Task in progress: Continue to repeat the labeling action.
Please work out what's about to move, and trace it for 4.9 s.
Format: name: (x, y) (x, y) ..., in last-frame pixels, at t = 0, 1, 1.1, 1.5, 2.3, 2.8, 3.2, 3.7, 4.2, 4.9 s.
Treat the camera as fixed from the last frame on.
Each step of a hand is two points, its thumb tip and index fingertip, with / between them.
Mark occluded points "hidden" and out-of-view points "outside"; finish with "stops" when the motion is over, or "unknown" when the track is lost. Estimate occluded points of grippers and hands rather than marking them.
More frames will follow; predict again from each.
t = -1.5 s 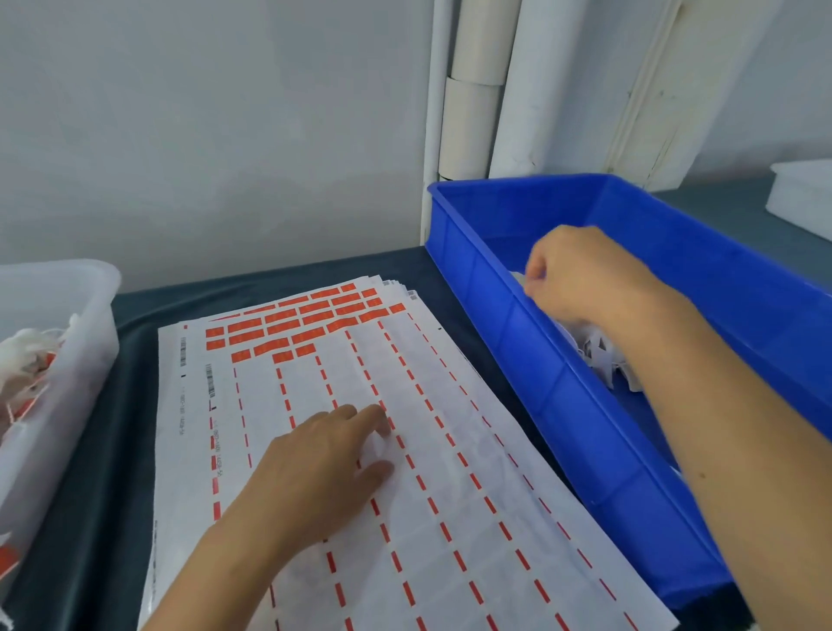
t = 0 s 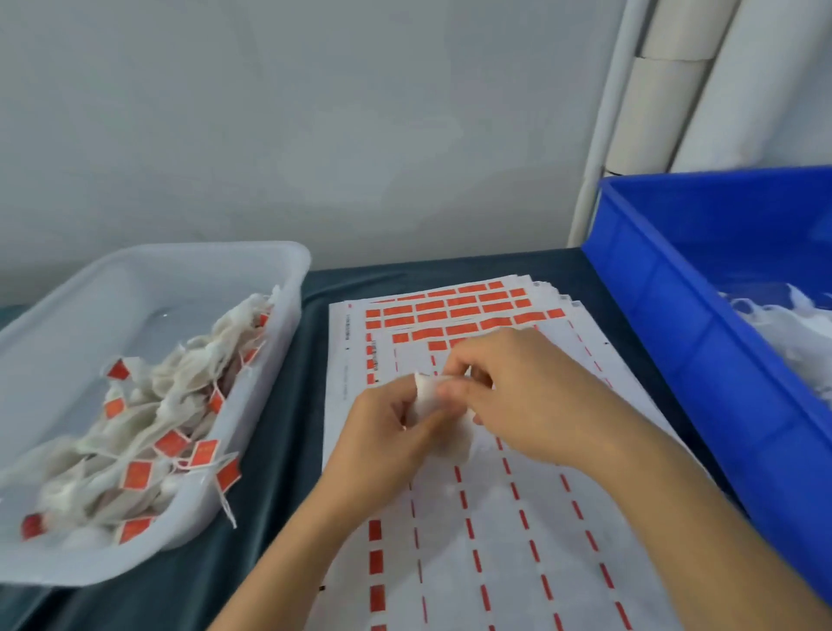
white cloth pouch with string: (438, 414) (442, 416) (447, 418) (442, 415) (432, 417) (421, 415) (411, 392) (436, 416) (433, 416) (411, 400)
left hand: (466, 390)/(460, 403) (452, 394)/(461, 427) (450, 402)/(464, 433) (440, 397)/(461, 409) (436, 393)/(450, 405) (427, 387)/(446, 424) (408, 375)/(429, 356) (448, 408)/(456, 429) (442, 408)/(451, 418) (423, 385)/(431, 392)
right hand: (435, 379)/(438, 390) (487, 358)/(494, 374) (504, 350)/(510, 367) (517, 336)/(517, 355) (453, 384)/(447, 375) (465, 375)/(460, 363) (437, 404)/(440, 391) (439, 394)/(438, 387) (443, 386)/(439, 387) (430, 397)/(422, 397)

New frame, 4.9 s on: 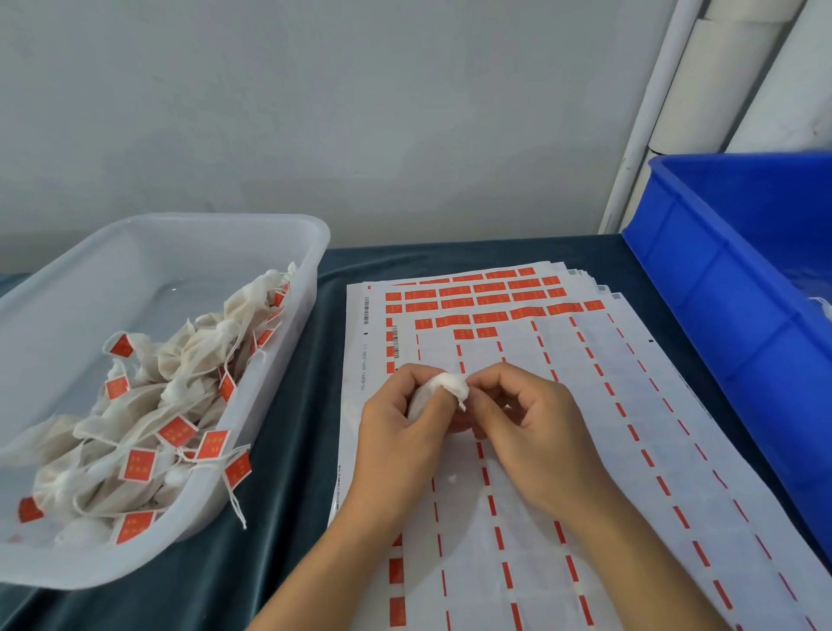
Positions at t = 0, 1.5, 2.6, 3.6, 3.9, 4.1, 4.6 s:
white cloth pouch with string: (439, 394) (442, 404) (453, 401) (472, 410) (443, 416) (437, 412) (440, 426)
left hand: (453, 378)/(462, 386) (455, 377)/(476, 407) (463, 383)/(475, 408) (470, 393)/(484, 412) (476, 398)/(485, 404) (469, 393)/(476, 402) (480, 397)/(492, 420)
right hand: (462, 392)/(453, 391) (460, 409)/(467, 385) (469, 398)/(479, 394) (518, 359)/(526, 362) (516, 356)/(517, 358) (519, 358)/(515, 347) (524, 373)/(539, 363)

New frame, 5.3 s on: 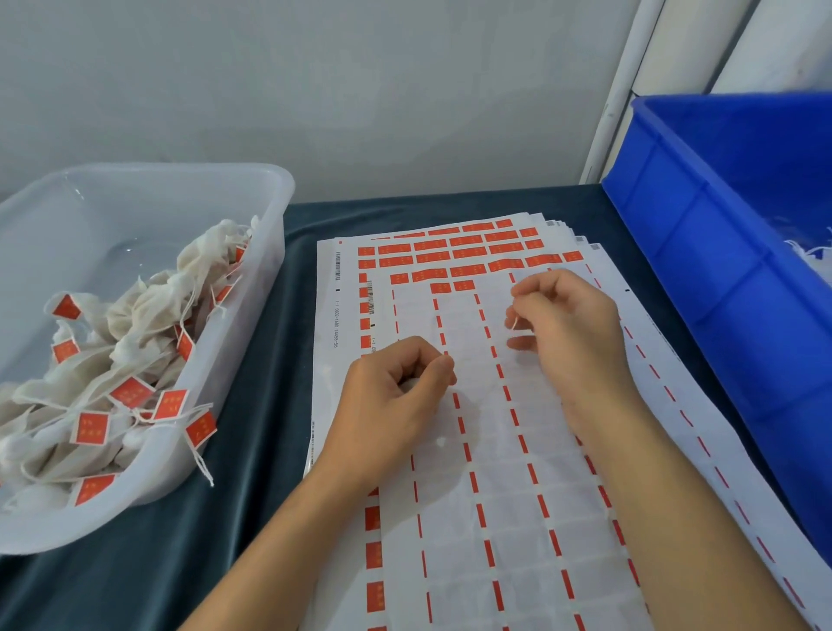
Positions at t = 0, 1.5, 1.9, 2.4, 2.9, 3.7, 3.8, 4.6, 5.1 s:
white cloth pouch with string: (410, 383) (413, 384) (412, 383) (410, 383) (406, 382) (421, 393) (419, 391) (417, 400) (419, 408)
red fold-over sticker label: (452, 286) (409, 277) (408, 272) (406, 270) (413, 268) (472, 294) (470, 303) (452, 325) (448, 329)
left hand: (442, 356)/(457, 384) (441, 357)/(453, 386) (440, 356)/(450, 385) (438, 354)/(453, 379) (438, 351)/(450, 374) (410, 321)/(429, 335) (406, 319)/(425, 334) (431, 331)/(448, 340) (429, 328)/(449, 337)
right hand: (523, 291)/(513, 290) (420, 276)/(442, 277) (430, 271)/(441, 294) (432, 267)/(441, 285) (460, 246)/(465, 263) (478, 306)/(473, 293) (473, 314)/(476, 282) (460, 324)/(448, 316) (454, 326)/(446, 320)

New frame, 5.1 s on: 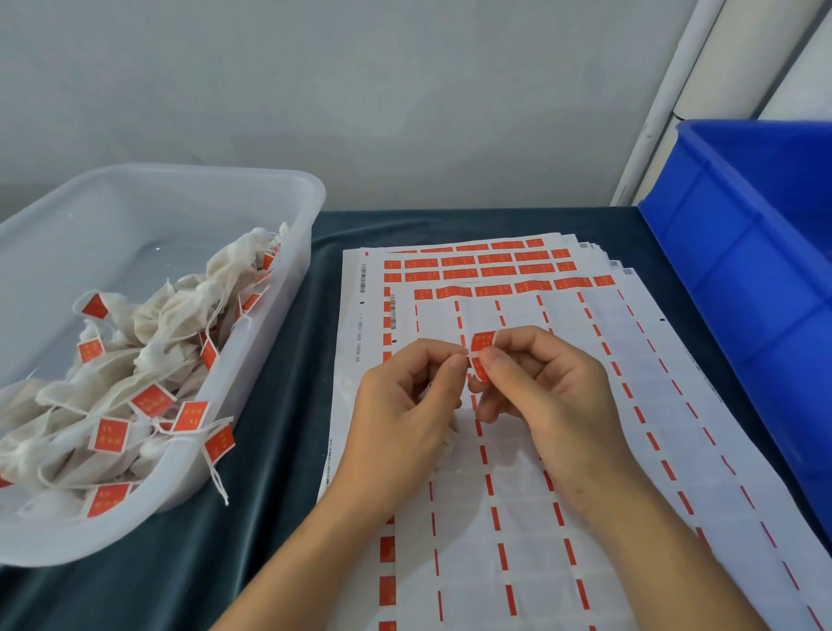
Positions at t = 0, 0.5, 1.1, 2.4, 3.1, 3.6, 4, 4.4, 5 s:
white cloth pouch with string: (445, 436) (441, 442) (431, 437) (439, 430) (429, 399) (431, 419) (428, 417) (419, 423) (419, 431)
red fold-over sticker label: (481, 355) (478, 358) (456, 352) (460, 360) (481, 365) (471, 363) (471, 369) (470, 376) (463, 374)
left hand: (459, 351)/(481, 363) (459, 353)/(482, 363) (442, 346)/(458, 364) (457, 354)/(466, 369) (460, 361)/(445, 357) (473, 365)/(475, 347) (467, 364)/(467, 352) (460, 364)/(466, 367) (454, 363)/(461, 367)
right hand: (487, 352)/(479, 344) (483, 357)/(476, 352) (524, 333)/(500, 314) (487, 362)/(474, 356) (485, 362)/(487, 372) (484, 361)/(476, 369) (491, 352)/(489, 355) (489, 353)/(484, 355) (496, 354)/(487, 350)

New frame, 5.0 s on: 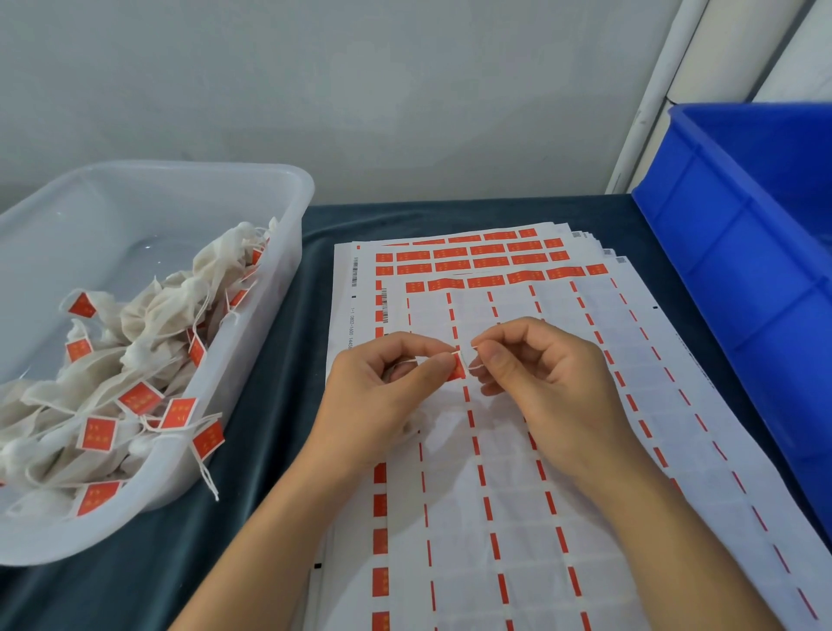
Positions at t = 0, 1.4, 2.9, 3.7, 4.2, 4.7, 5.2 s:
red fold-over sticker label: (454, 366) (447, 360) (444, 369) (434, 356) (442, 358) (449, 367) (447, 373)
left hand: (445, 354)/(451, 359) (426, 343)/(451, 360) (427, 347)/(447, 377) (418, 339)/(438, 364) (425, 340)/(442, 363) (436, 349)/(451, 381) (428, 350)/(439, 389)
right hand: (485, 344)/(477, 341) (458, 365)/(464, 351) (461, 362)/(462, 348) (470, 355)/(469, 351) (491, 353)/(477, 332) (457, 368)/(454, 366) (457, 373)/(452, 365)

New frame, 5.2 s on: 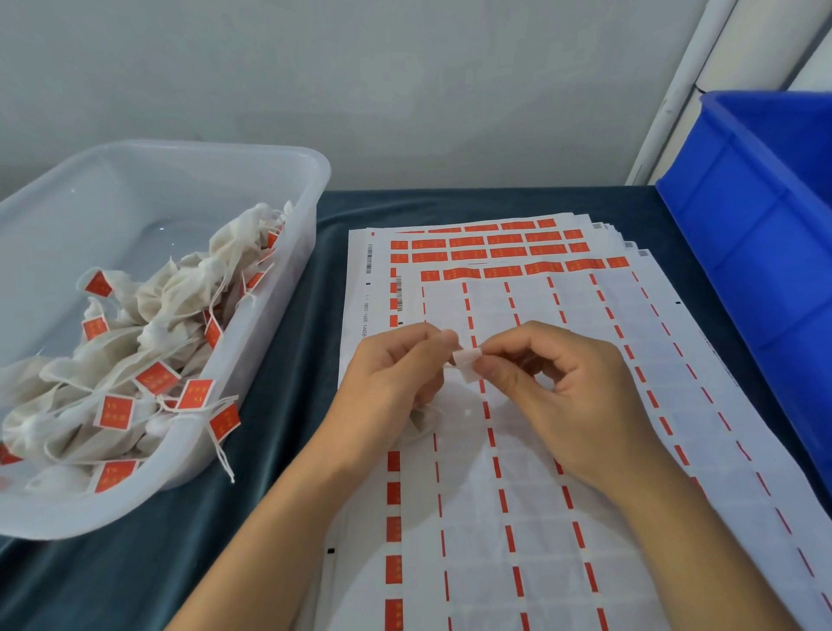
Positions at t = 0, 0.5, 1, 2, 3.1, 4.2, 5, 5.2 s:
white cloth pouch with string: (420, 422) (424, 422) (423, 424) (423, 425) (425, 424) (427, 406) (429, 397) (430, 395)
red fold-over sticker label: (467, 362) (482, 376) (484, 379) (488, 386) (487, 387) (488, 381) (490, 386) (492, 389)
left hand: (446, 339)/(457, 378) (470, 362)/(478, 375) (467, 365)/(474, 381) (476, 368)/(480, 392) (474, 369)/(477, 388) (478, 363)/(483, 387) (476, 368)/(484, 376) (477, 368)/(484, 375)
right hand: (479, 362)/(473, 354) (505, 363)/(493, 359) (498, 363)/(494, 359) (493, 365)/(489, 362) (496, 367)/(488, 364) (473, 394)/(470, 342) (488, 371)/(486, 374) (487, 372)/(485, 377)

